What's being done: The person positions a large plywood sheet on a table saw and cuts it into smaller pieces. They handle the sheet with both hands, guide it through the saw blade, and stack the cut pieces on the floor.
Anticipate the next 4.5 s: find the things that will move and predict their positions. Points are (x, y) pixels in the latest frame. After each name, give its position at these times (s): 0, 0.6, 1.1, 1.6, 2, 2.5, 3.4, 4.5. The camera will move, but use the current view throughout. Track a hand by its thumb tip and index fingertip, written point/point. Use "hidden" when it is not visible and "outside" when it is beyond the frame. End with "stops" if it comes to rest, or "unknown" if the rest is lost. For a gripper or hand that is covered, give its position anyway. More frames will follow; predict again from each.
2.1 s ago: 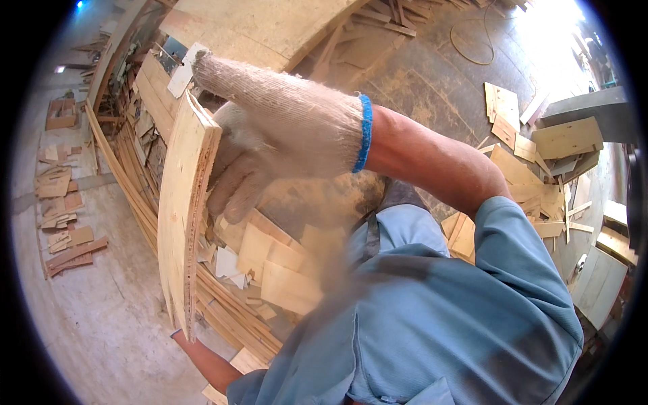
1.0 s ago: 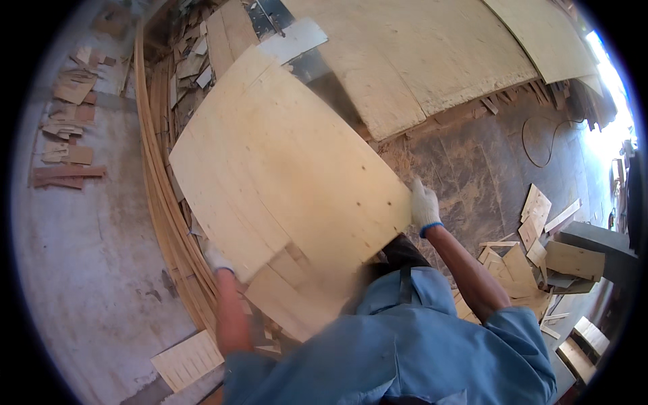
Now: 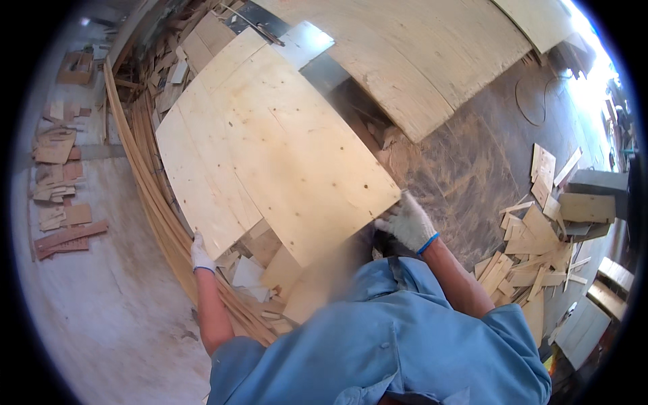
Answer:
large notched plywood sheet: (268, 152) (222, 146) (201, 147) (266, 152) (252, 120) (238, 96) (224, 69) (223, 61)
left hand: (197, 231)/(205, 226) (145, 238)/(145, 230) (126, 238)/(123, 230) (211, 252)/(202, 243) (182, 206)/(195, 203) (173, 172)/(183, 171) (158, 132)/(166, 135) (156, 122)/(163, 129)
right hand: (398, 198)/(387, 195) (286, 199)/(282, 220) (256, 195)/(258, 219) (366, 206)/(362, 214) (342, 167)/(342, 181) (301, 145)/(307, 157) (265, 99)/(271, 100) (264, 79)/(263, 93)

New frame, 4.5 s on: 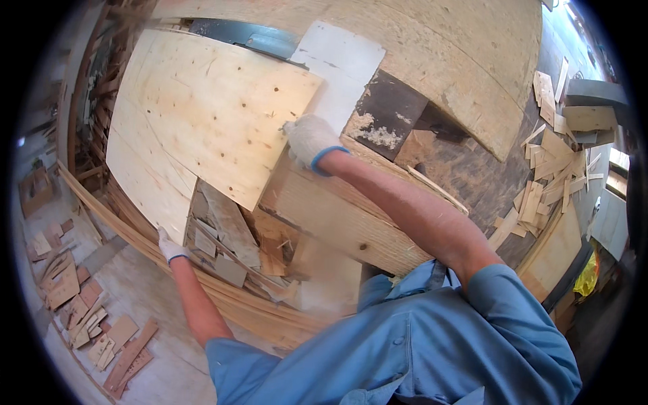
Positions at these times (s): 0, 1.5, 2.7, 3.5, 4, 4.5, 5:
large notched plywood sheet: (202, 116) (197, 121) (210, 127) (214, 126) (212, 122) (212, 123) (206, 121)
left hand: (158, 227)/(169, 226) (156, 232)/(162, 229) (169, 240)/(181, 239) (170, 238)/(184, 237) (165, 236)/(176, 237) (165, 235)/(176, 236) (161, 232)/(166, 237)
right hand: (288, 125)/(295, 143) (278, 128)/(289, 140) (311, 149)/(314, 168) (299, 129)/(301, 147) (293, 129)/(294, 150) (285, 131)/(292, 147) (279, 124)/(286, 143)

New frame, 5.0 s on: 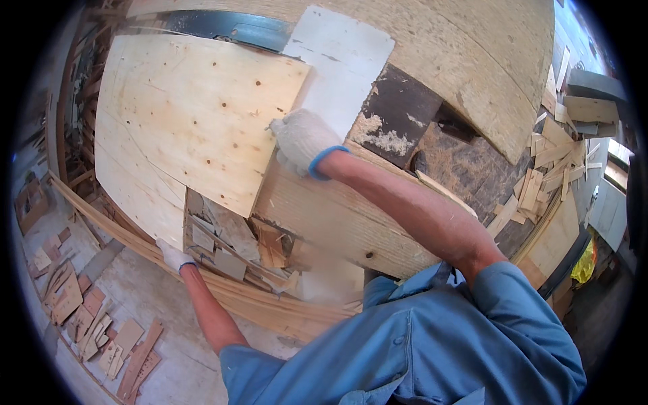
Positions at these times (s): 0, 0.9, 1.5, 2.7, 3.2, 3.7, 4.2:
large notched plywood sheet: (194, 122) (188, 114) (184, 114) (256, 246) (343, 277) (386, 244) (395, 232)
left hand: (157, 240)/(163, 242) (151, 235)/(157, 238) (151, 231)/(159, 232) (271, 336)/(281, 324) (369, 348)/(376, 334) (463, 277)/(469, 269) (459, 253)/(453, 242)
right hand: (275, 126)/(284, 146) (261, 118)/(275, 143) (254, 112)/(268, 127) (420, 157)/(420, 137) (449, 137)/(453, 130) (542, 80)/(542, 96) (548, 141)/(547, 146)

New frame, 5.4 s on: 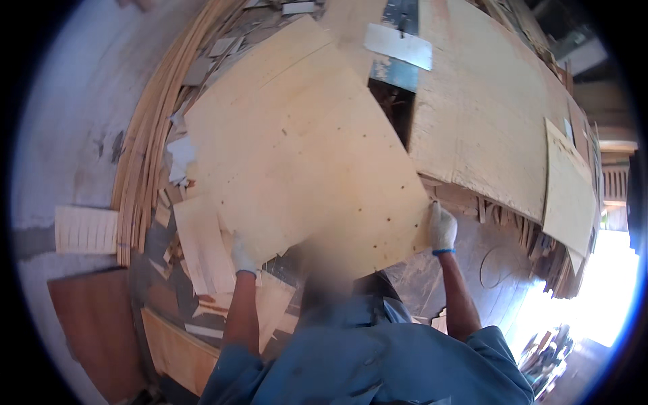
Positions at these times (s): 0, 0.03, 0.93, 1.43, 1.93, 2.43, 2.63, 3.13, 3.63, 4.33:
large notched plywood sheet: (304, 157) (307, 158) (374, 151) (379, 139) (381, 131) (380, 125) (382, 124) (385, 118) (387, 106) (393, 94)
left hand: (236, 236)/(243, 229) (236, 235)/(243, 228) (263, 163)/(269, 165) (269, 150)/(272, 152) (268, 139)/(273, 145) (262, 132)/(268, 135) (268, 125)/(273, 129) (271, 120)/(275, 123) (276, 106)/(280, 110) (289, 87)/(289, 93)
right hand: (433, 208)/(433, 216) (435, 215)/(433, 224) (445, 263)/(435, 271) (451, 253)/(442, 258) (450, 252)/(440, 258) (451, 242)/(440, 252) (453, 239)/(441, 248) (457, 232)/(445, 242) (459, 219)/(448, 231) (461, 201)/(450, 211)

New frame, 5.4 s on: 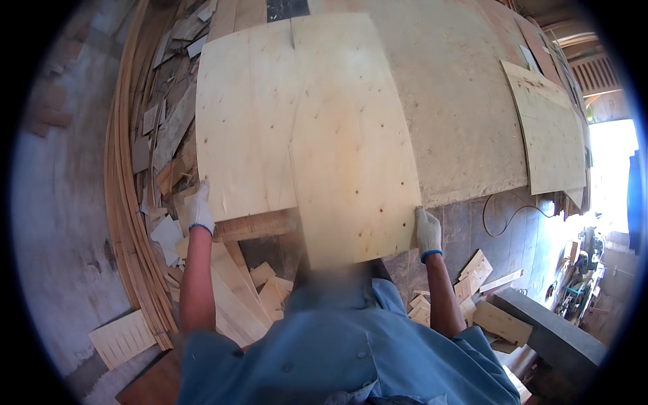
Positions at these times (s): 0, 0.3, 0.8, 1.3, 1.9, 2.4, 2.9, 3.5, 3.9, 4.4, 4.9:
large notched plywood sheet: (304, 127) (300, 134) (297, 140) (297, 143) (299, 141) (298, 142) (303, 129) (300, 118) (301, 113) (300, 108) (299, 105)
small rectangular plywood offcut: (334, 28) (332, 28) (332, 20) (351, 18) (495, 214) (447, 266) stops
left hand: (201, 180)/(208, 180) (201, 187)/(208, 186) (200, 198)/(202, 196) (201, 193)/(204, 191) (202, 185)/(208, 185) (202, 179)/(209, 180) (203, 167)/(211, 168) (202, 157)/(209, 157) (203, 150)/(212, 150) (201, 141)/(210, 142) (201, 136)/(210, 138)
right hand: (420, 209)/(415, 216) (428, 147)/(428, 151) (359, 30)/(369, 37) (383, 26)/(388, 39) (455, 242)/(447, 249) (422, 209)/(414, 222) (422, 197)/(415, 211) (421, 183)/(417, 196) (420, 175)/(416, 190) (418, 165)/(416, 180) (417, 160)/(414, 174)

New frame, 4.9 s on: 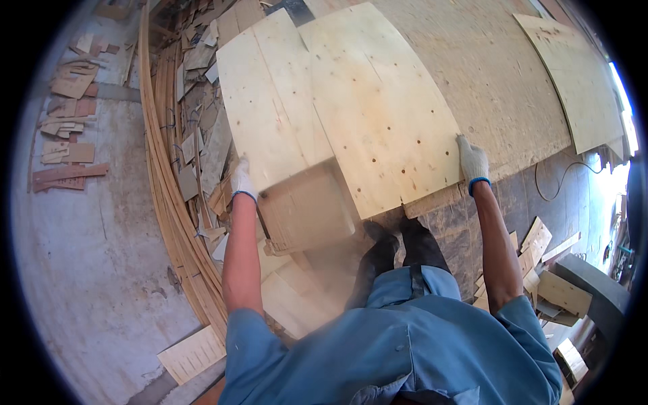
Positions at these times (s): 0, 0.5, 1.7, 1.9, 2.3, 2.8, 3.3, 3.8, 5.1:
large notched plywood sheet: (332, 104) (332, 102) (318, 164) (319, 163) (314, 163) (313, 160) (312, 158) (324, 176) (350, 183)
left hand: (243, 154)/(253, 153) (242, 151)/(250, 150) (228, 222)/(234, 215) (228, 219)/(236, 213) (226, 216)/(234, 212) (227, 215)/(234, 212) (222, 208)/(232, 206) (245, 237)/(251, 232) (290, 253)/(300, 242)
right hand: (460, 136)/(460, 151) (457, 133)/(458, 148) (443, 220)/(440, 226) (443, 218)/(438, 227) (440, 214)/(435, 223) (438, 215)/(433, 224) (437, 210)/(432, 219) (461, 213)/(455, 223) (484, 211)/(472, 207)

